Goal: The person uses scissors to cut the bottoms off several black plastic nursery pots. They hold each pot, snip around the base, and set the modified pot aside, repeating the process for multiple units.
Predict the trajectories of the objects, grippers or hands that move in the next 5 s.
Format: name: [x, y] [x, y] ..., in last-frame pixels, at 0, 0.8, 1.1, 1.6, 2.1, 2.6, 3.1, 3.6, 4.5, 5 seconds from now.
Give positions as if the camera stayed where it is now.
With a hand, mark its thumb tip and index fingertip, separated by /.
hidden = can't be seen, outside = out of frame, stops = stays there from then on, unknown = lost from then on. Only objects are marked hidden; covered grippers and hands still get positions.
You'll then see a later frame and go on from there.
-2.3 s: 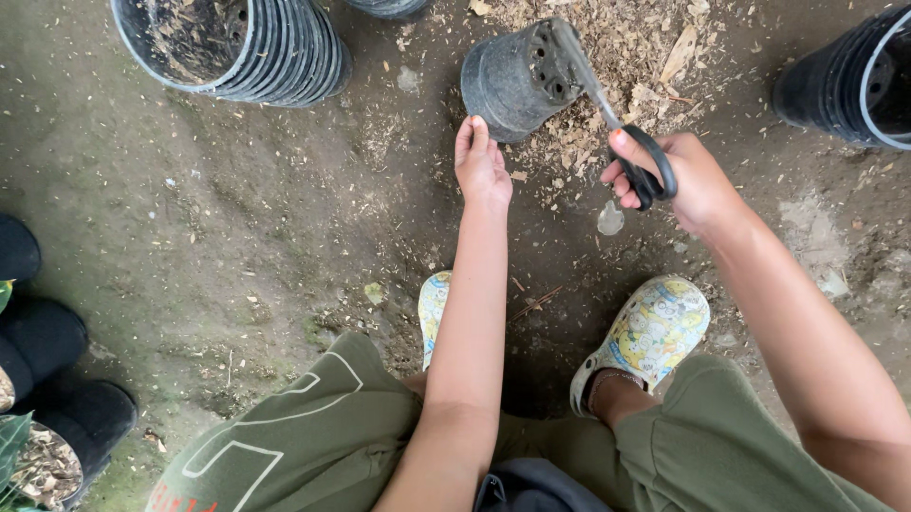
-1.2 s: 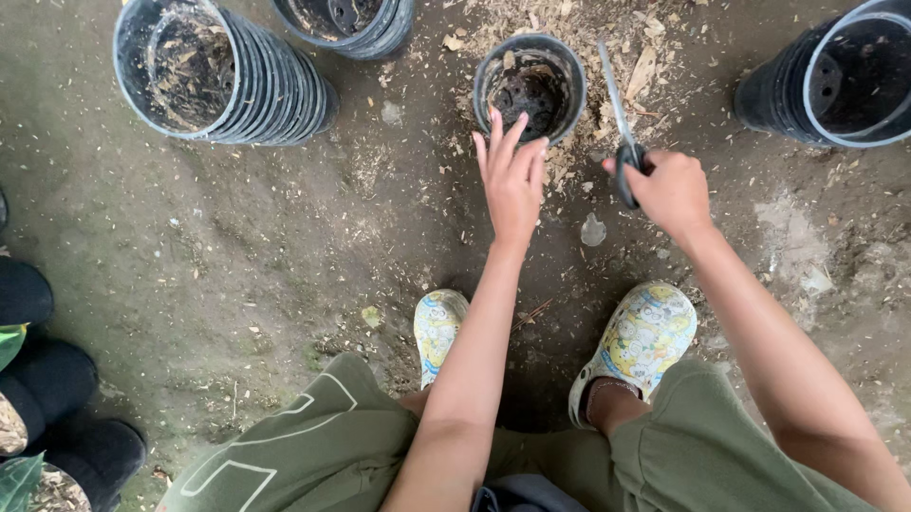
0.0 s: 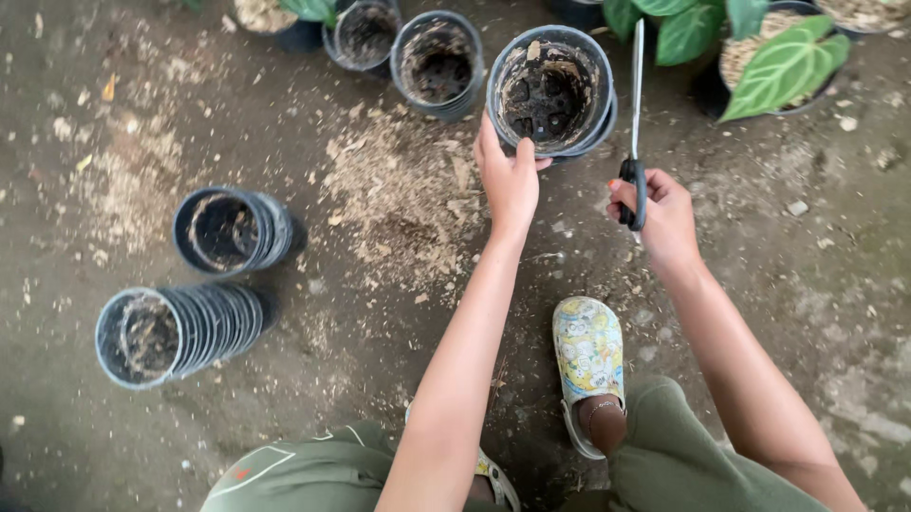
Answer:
black-handled scissors: [633, 156] [666, 134] [667, 144] [580, 187] [570, 200] [543, 169] stops
black plastic nursery pot: [549, 92] [603, 99] [667, 68] stops
black plastic nursery pot: [437, 60] [437, 60] [437, 60] [437, 60] [437, 60] [437, 60] [437, 60] [437, 60] outside outside
left hand: [524, 140]/[488, 100] [583, 135]/[544, 98] [598, 140]/[546, 117] [527, 202]/[499, 194] [512, 194]/[484, 187] [514, 156]/[491, 146] [472, 87]/[448, 84] [462, 63]/[435, 57] [493, 25]/[485, 20] [486, 0]/outside
right hand: [615, 181]/[623, 184] [638, 158]/[640, 164] [635, 166]/[643, 168] [581, 210]/[600, 199] [584, 213]/[601, 198] [594, 193]/[616, 168] [579, 206]/[610, 169] [586, 226]/[618, 199] outside outside

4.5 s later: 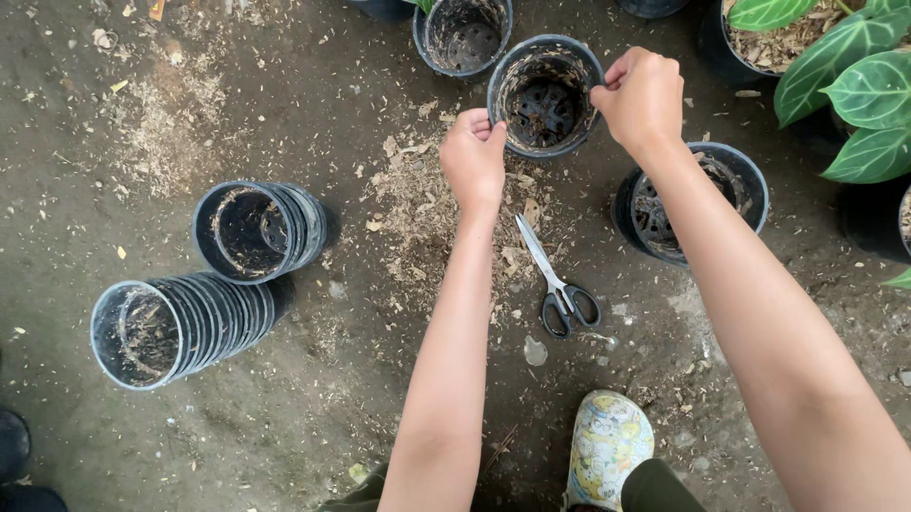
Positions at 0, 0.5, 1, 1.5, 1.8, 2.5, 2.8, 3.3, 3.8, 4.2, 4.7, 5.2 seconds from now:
black-handled scissors: [554, 283] [554, 283] [554, 283] [549, 276] [558, 271] [536, 269] [504, 284] [486, 269] [485, 262] [484, 266] [481, 257] [483, 289]
black plastic nursery pot: [547, 97] [544, 83] [457, 202] [449, 246] [448, 248] [450, 244] [455, 242] stops
left hand: [501, 123]/[492, 116] [491, 116]/[474, 108] [434, 245]/[419, 245] [440, 287]/[426, 287] [437, 288]/[423, 287] [434, 284]/[422, 282] stops
right hand: [599, 91]/[612, 82] [603, 75]/[622, 63] [539, 236]/[540, 232] [550, 298]/[585, 281] [558, 298]/[589, 288] [542, 300]/[563, 304] [504, 296]/[543, 312] [486, 284]/[545, 293] [482, 280]/[539, 279] [481, 282]/[538, 282] [479, 280]/[535, 260] [480, 308]/[538, 292]

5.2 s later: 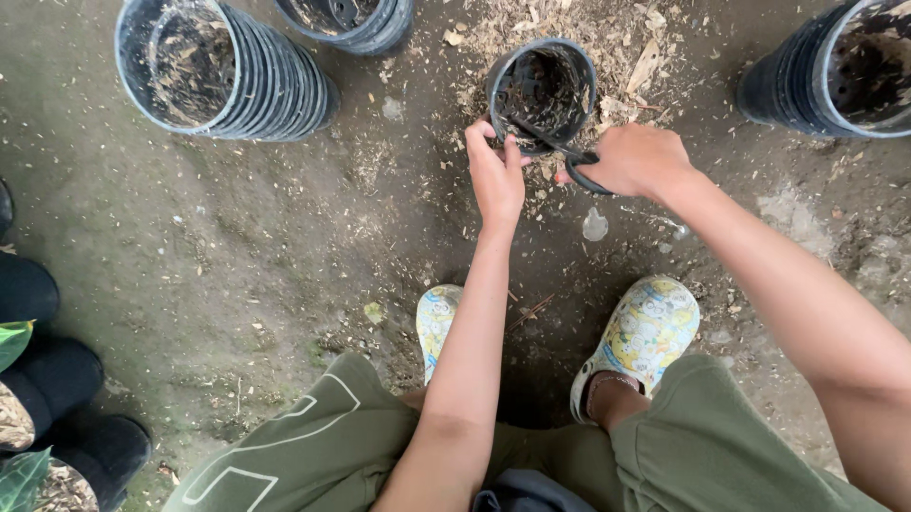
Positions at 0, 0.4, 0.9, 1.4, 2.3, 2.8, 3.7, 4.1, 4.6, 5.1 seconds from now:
black-handled scissors: [567, 151] [577, 139] [579, 125] [563, 129] [569, 142] [562, 139] [573, 137] [574, 131] [576, 141] [584, 140]
right hand: [554, 176]/[622, 172] [563, 165]/[631, 154] [567, 160]/[636, 141] [555, 161]/[625, 152] [560, 172]/[632, 160] [555, 165]/[616, 149] [567, 164]/[634, 167] [565, 160]/[635, 161] [568, 169]/[634, 167] [575, 169]/[646, 165]

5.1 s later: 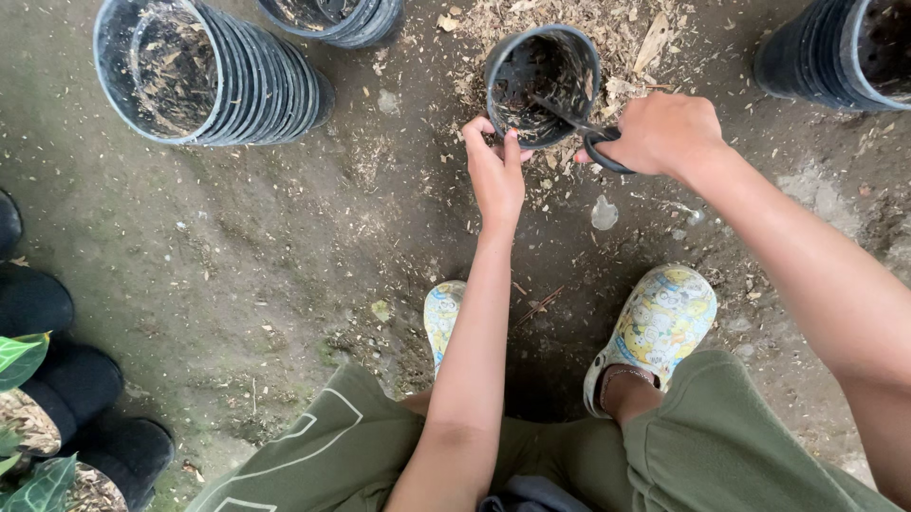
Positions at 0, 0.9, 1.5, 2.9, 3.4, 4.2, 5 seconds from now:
black-handled scissors: [584, 128] [556, 127] [555, 130] [624, 89] [627, 82] [613, 101] [595, 100]
black plastic nursery pot: [542, 85] [546, 88] [546, 89] [509, 41] [544, 36] [506, 73] [505, 69]
left hand: [510, 132]/[494, 128] [513, 133]/[497, 128] [512, 134]/[497, 130] [541, 100]/[538, 91] [492, 56]/[493, 42] [461, 113]/[464, 107] [464, 116]/[468, 108]
right hand: [575, 159]/[651, 151] [564, 156]/[620, 139] [563, 160]/[618, 146] [614, 124]/[656, 140] [622, 123]/[658, 117] [600, 145]/[663, 151] [585, 118]/[605, 149]

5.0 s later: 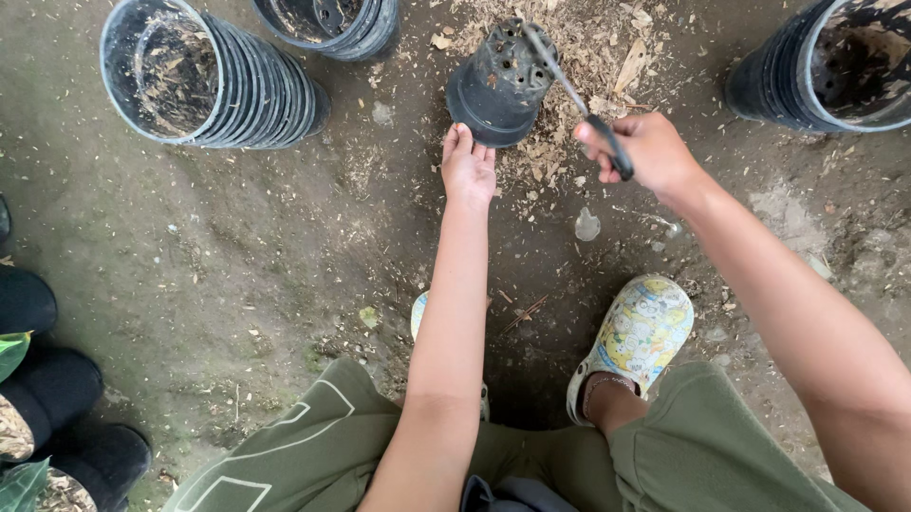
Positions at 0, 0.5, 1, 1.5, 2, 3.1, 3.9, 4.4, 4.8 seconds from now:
black-handled scissors: [587, 114] [633, 112] [609, 136] [615, 138] [604, 140] [579, 146] [592, 143] [588, 142] [597, 150]
black plastic nursery pot: [501, 84] [507, 90] [500, 109] [485, 100] [497, 109] [482, 101] stops
left hand: [461, 126]/[464, 120] [467, 137]/[431, 115] [523, 156]/[455, 85] [526, 133]/[456, 79] [515, 150]/[473, 65] [509, 134]/[442, 93] stops
right hand: [577, 130]/[595, 161] [627, 124]/[645, 161] [606, 151]/[628, 182] [601, 178]/[665, 189] [608, 181]/[668, 173] [584, 182]/[636, 173] [583, 186]/[651, 174] [597, 178]/[646, 164] [587, 176]/[627, 194]

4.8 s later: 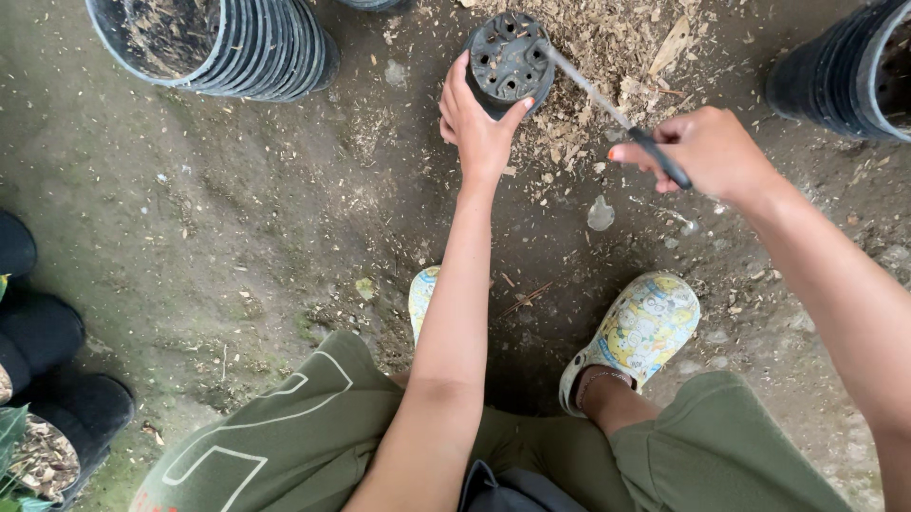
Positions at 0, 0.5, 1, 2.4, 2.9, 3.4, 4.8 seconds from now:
black-handled scissors: [628, 128] [609, 118] [633, 112] [604, 99] [601, 99] [600, 102] [630, 99]
black plastic nursery pot: [508, 65] [510, 67] [518, 55] [547, 64] [553, 71] [583, 53] [597, 82]
left hand: [532, 107]/[463, 54] [535, 106]/[464, 55] [542, 104]/[469, 37] [476, 83]/[544, 56] [480, 81]/[551, 59] [505, 78]/[521, 99] [545, 118]/[548, 43]
right hand: [615, 155]/[653, 179] [596, 153]/[655, 170] [630, 127]/[635, 160] [610, 131]/[646, 140] [608, 132]/[646, 143] [599, 136]/[640, 144] [617, 109]/[635, 141]

